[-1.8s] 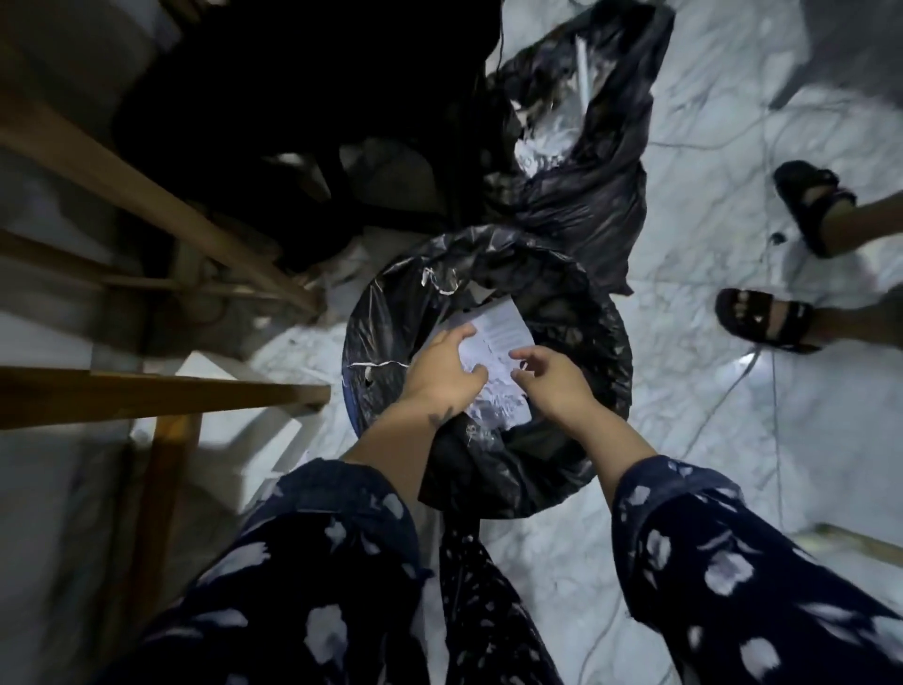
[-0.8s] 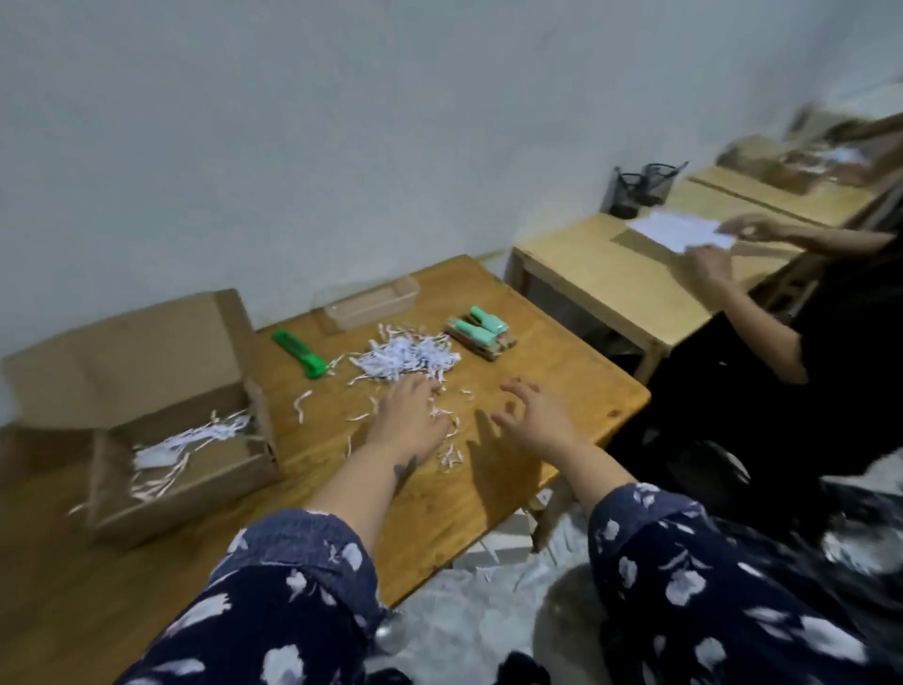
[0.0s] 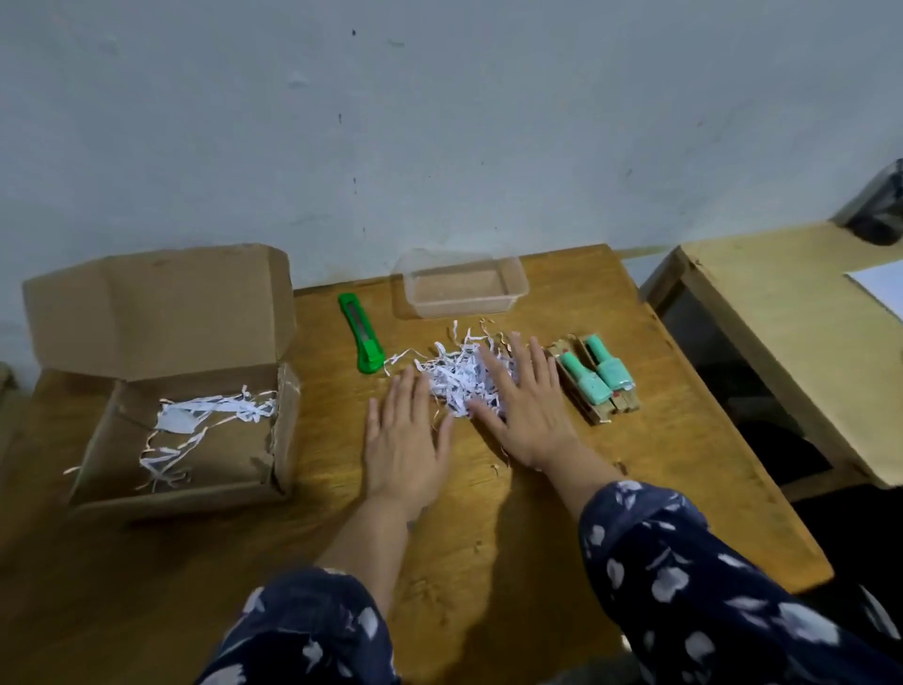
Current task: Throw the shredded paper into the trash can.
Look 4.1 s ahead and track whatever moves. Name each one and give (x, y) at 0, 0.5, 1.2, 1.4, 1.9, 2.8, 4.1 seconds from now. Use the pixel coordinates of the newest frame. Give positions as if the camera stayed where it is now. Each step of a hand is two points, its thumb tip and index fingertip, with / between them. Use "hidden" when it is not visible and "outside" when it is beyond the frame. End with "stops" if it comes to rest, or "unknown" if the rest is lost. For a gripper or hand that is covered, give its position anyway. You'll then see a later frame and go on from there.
pile of shredded white paper: (461, 374) (461, 374) (478, 435) (475, 436) (486, 461) outside hidden
left hand: (449, 408)/(422, 365) (459, 375)/(449, 338) (485, 465)/(452, 385) (491, 472)/(466, 378) (449, 483)/(488, 437) outside (760, 640)/(769, 616)
right hand: (470, 396)/(484, 341) (480, 366)/(471, 343) (481, 479)/(501, 401) (471, 470)/(489, 388) (502, 476)/(490, 447) outside outside/(815, 641)

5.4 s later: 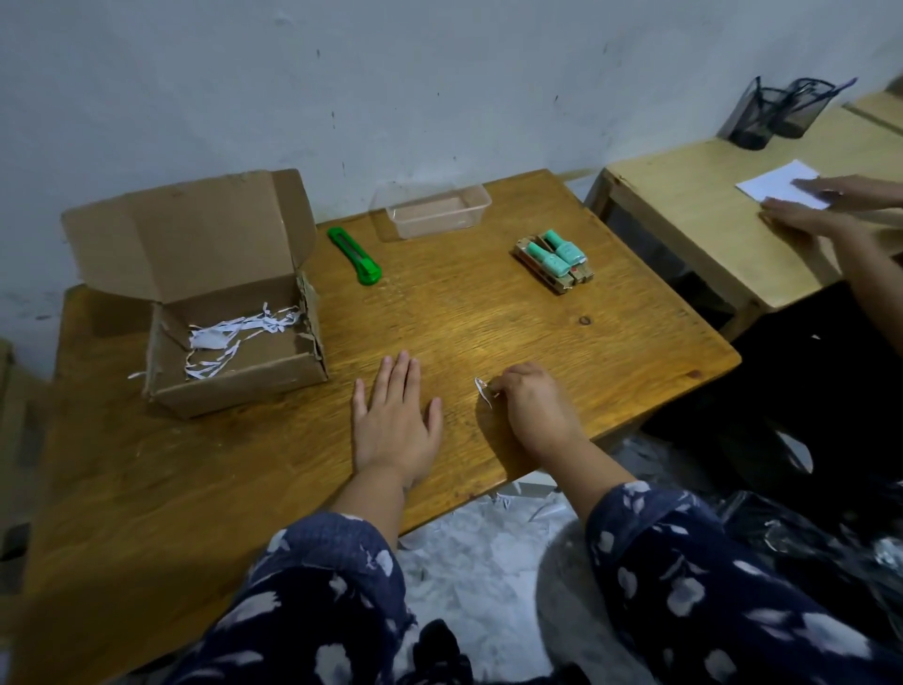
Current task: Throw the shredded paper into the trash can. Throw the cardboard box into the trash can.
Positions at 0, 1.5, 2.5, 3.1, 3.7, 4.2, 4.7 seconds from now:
few white paper strips: (484, 391) (836, 527) hidden hidden hidden hidden hidden
open brown cardboard box: (230, 328) (230, 328) (230, 328) (243, 324) (290, 305) (634, 358) (841, 576)
left hand: (436, 393)/(412, 353) (636, 373)/(627, 338) (468, 319)/(477, 293) (162, 330)/(129, 282) (192, 317)/(163, 242) (575, 344)/(579, 272) (820, 537)/(834, 484)
right hand: (504, 388)/(487, 386) (854, 513)/(842, 503) (591, 334)/(566, 329) (295, 297)/(300, 243) (351, 267)/(340, 218) (746, 370)/(751, 308) outside

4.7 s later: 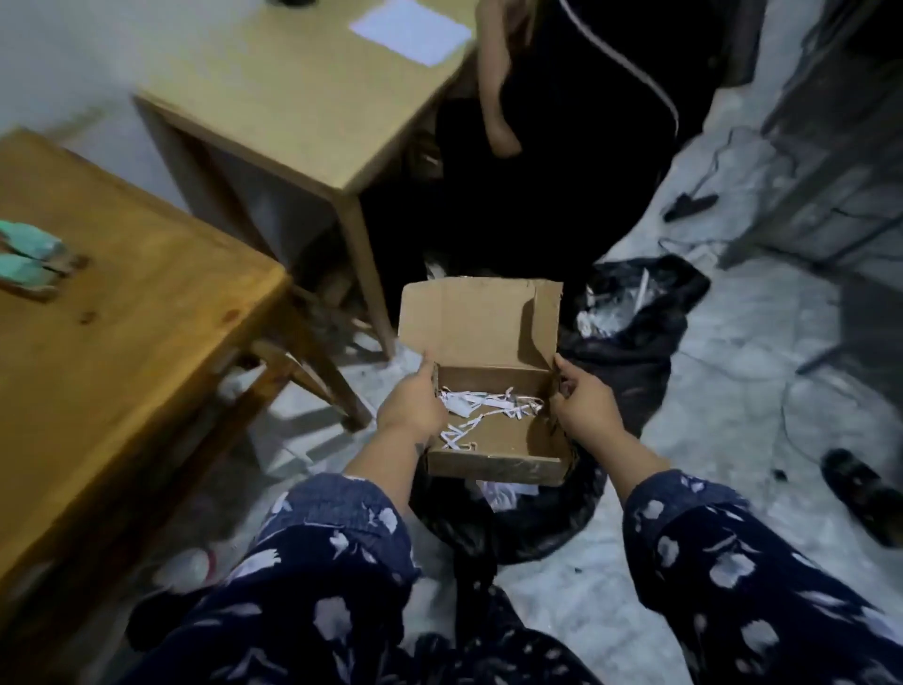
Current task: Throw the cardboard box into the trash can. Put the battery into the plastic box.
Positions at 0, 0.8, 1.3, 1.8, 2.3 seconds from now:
open brown cardboard box: (494, 400) (491, 455) (491, 455) hidden hidden
mint green batteries in cardboard holder: (28, 258) (28, 258) (28, 258) (20, 256) outside
left hand: (429, 395)/(429, 340) (482, 442)/(480, 428) (214, 306)/(231, 292) outside outside
right hand: (560, 393)/(555, 352) (543, 435)/(531, 429) (273, 280)/(256, 277) outside/(45, 228) outside

